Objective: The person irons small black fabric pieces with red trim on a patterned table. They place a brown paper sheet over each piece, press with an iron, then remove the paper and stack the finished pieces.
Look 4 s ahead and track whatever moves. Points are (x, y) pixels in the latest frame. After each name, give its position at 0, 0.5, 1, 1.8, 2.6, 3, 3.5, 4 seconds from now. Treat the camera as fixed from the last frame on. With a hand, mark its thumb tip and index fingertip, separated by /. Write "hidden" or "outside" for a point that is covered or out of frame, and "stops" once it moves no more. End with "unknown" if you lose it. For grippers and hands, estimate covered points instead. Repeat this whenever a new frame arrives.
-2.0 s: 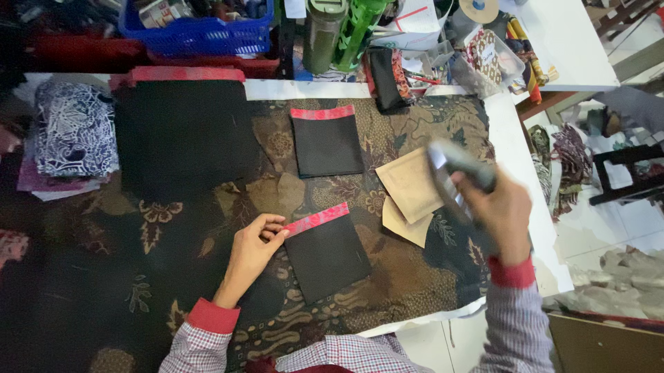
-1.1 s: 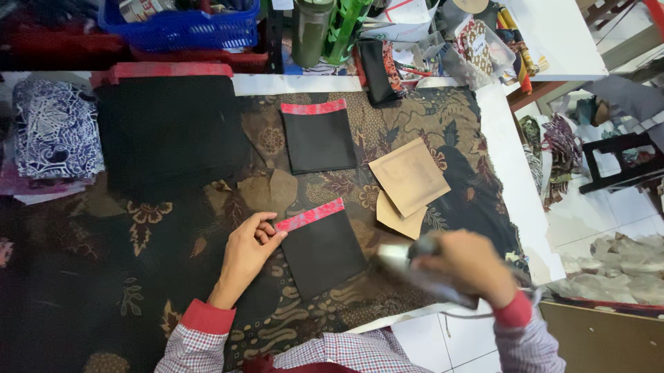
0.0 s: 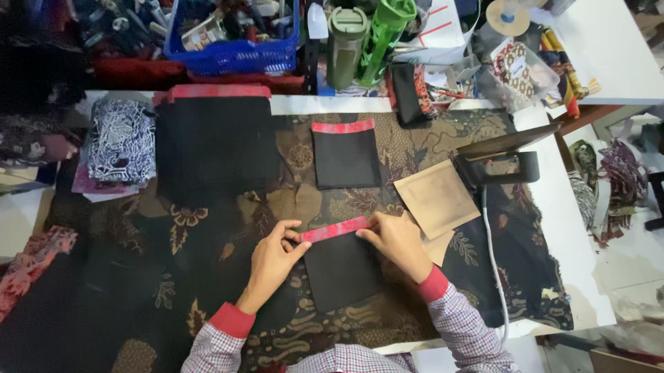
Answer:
black pocket piece with red trim: (342, 265) (351, 186) (348, 143) (346, 145) (347, 145) (347, 148) (350, 143) (349, 143)
left hand: (306, 245)/(296, 225) (312, 164)/(306, 152) (320, 114)/(316, 113) (316, 126)/(308, 122) (317, 170)/(320, 166) (305, 168)/(302, 161) (316, 176)/(308, 167) (316, 172)/(311, 169)
right hand: (359, 232)/(372, 227) (377, 151)/(378, 154) (372, 117)/(375, 123) (374, 130)/(385, 129) (384, 176)/(379, 171) (396, 174)/(385, 163) (335, 166)/(317, 157) (328, 157)/(323, 154)

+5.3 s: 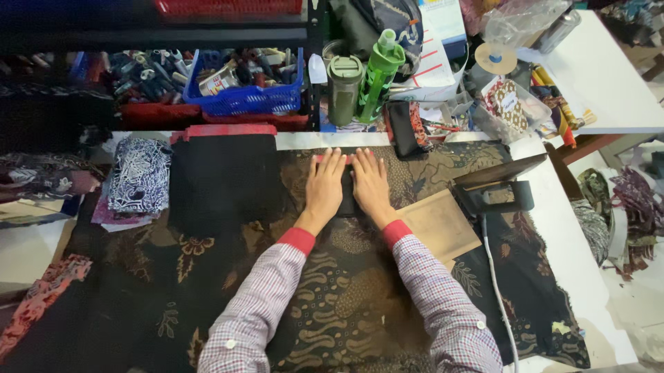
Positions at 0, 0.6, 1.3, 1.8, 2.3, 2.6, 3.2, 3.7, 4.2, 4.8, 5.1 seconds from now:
black pocket piece with red trim: hidden hidden hidden (238, 166) (234, 190) (252, 203) (316, 222) (341, 311) (341, 311) (341, 311) (349, 316)
stack of large black fabric pieces with red trim: (224, 178) (224, 178) (224, 178) (224, 178) (224, 178) (224, 178) (224, 178) (224, 178) (227, 173) (223, 220) (226, 216)
left hand: (339, 175)/(342, 155) (312, 170)/(308, 151) (229, 134)/(223, 125) (228, 127)/(226, 125) (222, 152)/(221, 149) (240, 169)/(235, 168) (310, 264)/(310, 259) (229, 230)/(234, 187) (202, 181)/(215, 166) (223, 285)/(222, 242) (325, 299)/(324, 284)
right hand: (353, 173)/(354, 154) (361, 191)/(369, 163) (442, 284)/(450, 265) (431, 276)/(436, 260) (438, 255)/(440, 246) (451, 259)/(451, 247) (450, 264)/(449, 253) (447, 265)/(445, 254) stops

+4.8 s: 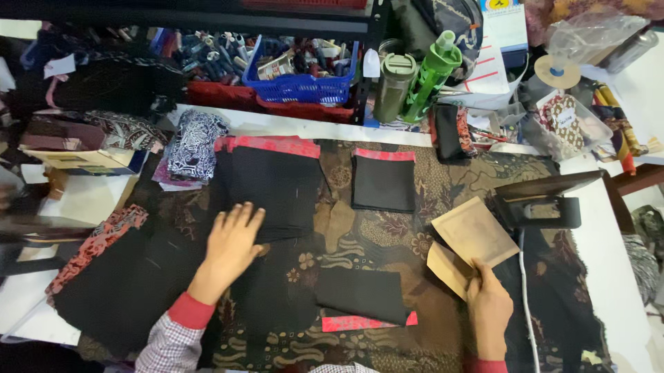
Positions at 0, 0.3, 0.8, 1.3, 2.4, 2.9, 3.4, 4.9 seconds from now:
black pocket piece with red trim: (363, 299) (370, 300) (375, 294) (375, 241) (371, 270) stops
large brown paper template: (474, 234) (478, 233) (486, 228) (485, 222) (370, 273) (371, 279) stops
left hand: (258, 250)/(262, 211) (350, 279)/(352, 265) (369, 279)/(370, 267) (376, 306)/(380, 292) (340, 297)/(338, 257) (341, 314)/(340, 257) stops
right hand: (475, 272)/(475, 260) (478, 272)/(478, 261) (500, 273)/(502, 258) (519, 278)/(519, 259) (400, 315)/(394, 296) (404, 315)/(401, 297) (406, 313)/(402, 297) (405, 314)/(407, 288)

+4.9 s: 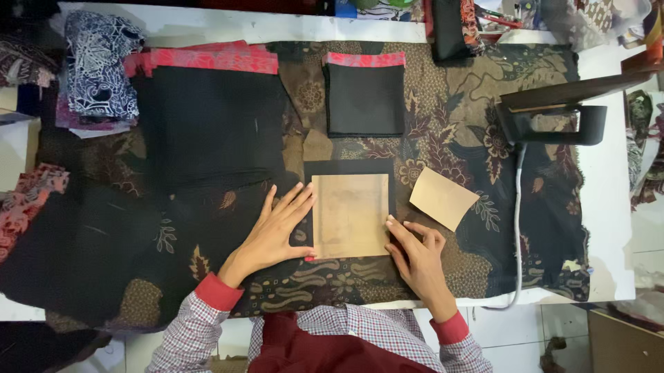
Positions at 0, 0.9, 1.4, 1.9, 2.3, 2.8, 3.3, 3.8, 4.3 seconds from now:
clothes iron: (556, 112) (556, 112) (556, 112) (556, 112) (556, 112) (556, 112) (556, 112) (582, 89) (440, 257)
small brown paper piece: (443, 198) (443, 198) (443, 198) (443, 198) (443, 198) (443, 198) (476, 163) stops
left hand: (317, 256)/(315, 195) (316, 259)/(315, 197) (315, 257)/(315, 200) (354, 245)/(379, 213) (365, 239)/(385, 217) (376, 234)/(399, 215) (362, 246)/(390, 216) stops
right hand: (387, 246)/(390, 221) (386, 246)/(389, 221) (388, 246)/(388, 223) (390, 243)/(395, 220) (393, 246)/(410, 232) (389, 249)/(392, 242) (437, 194)/(439, 175) (579, 111)/(598, 102) (444, 237)/(458, 242)

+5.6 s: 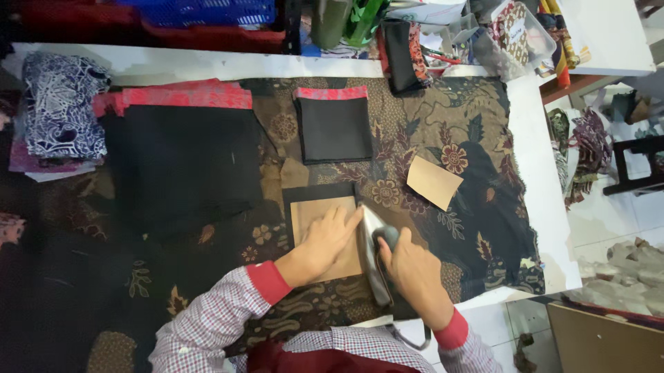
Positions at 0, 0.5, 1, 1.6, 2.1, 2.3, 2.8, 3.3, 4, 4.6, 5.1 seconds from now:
clothes iron: (382, 257) (505, 190) (516, 167) (516, 167) (516, 167) (516, 167) (516, 167) (516, 167) (516, 167) (494, 182) (346, 311)
small brown paper piece: (434, 182) (434, 182) (434, 179) (378, 225) (365, 181) (410, 174) (426, 184) stops
left hand: (334, 249)/(358, 208) (337, 238)/(354, 210) (332, 240)/(353, 209) (331, 257)/(350, 206) (328, 260)/(327, 210) (307, 260)/(313, 231) (272, 260)/(273, 239) (294, 276)/(285, 248) (302, 273)/(307, 230) stops
right hand: (380, 242)/(402, 244) (512, 205)/(519, 204) (452, 207)/(464, 191) (385, 240)/(364, 222) (384, 202)/(363, 179) (414, 196)/(419, 164) (321, 267)/(308, 232) (321, 267)/(308, 231) (372, 231)/(371, 214) (512, 200)/(518, 183) (342, 324)/(360, 305)

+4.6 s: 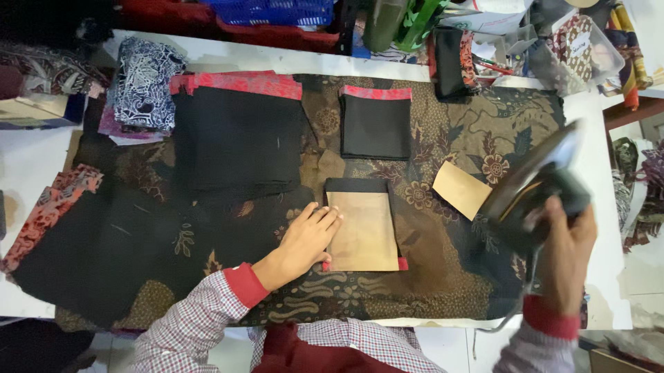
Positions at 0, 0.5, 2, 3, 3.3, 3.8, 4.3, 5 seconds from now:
clothes iron: (534, 189) (368, 295) (347, 248) (348, 219) (390, 229) (549, 166) stops
small brown paper piece: (461, 190) (461, 190) (461, 190) (461, 190) (461, 190) (461, 190) (428, 169) (328, 208)
left hand: (325, 260)/(340, 215) (328, 261)/(342, 215) (335, 186)/(333, 185) (327, 259)/(336, 249) (340, 260)/(343, 242) (352, 245)/(346, 227) (359, 250)/(356, 242) (367, 254)/(367, 245)
right hand: (553, 209)/(561, 193) (362, 310)/(382, 294) (341, 239)/(363, 238) (343, 203)/(364, 201) (394, 207)/(411, 202) (548, 179)/(556, 179) (440, 199)/(428, 168) (343, 222)/(324, 218)

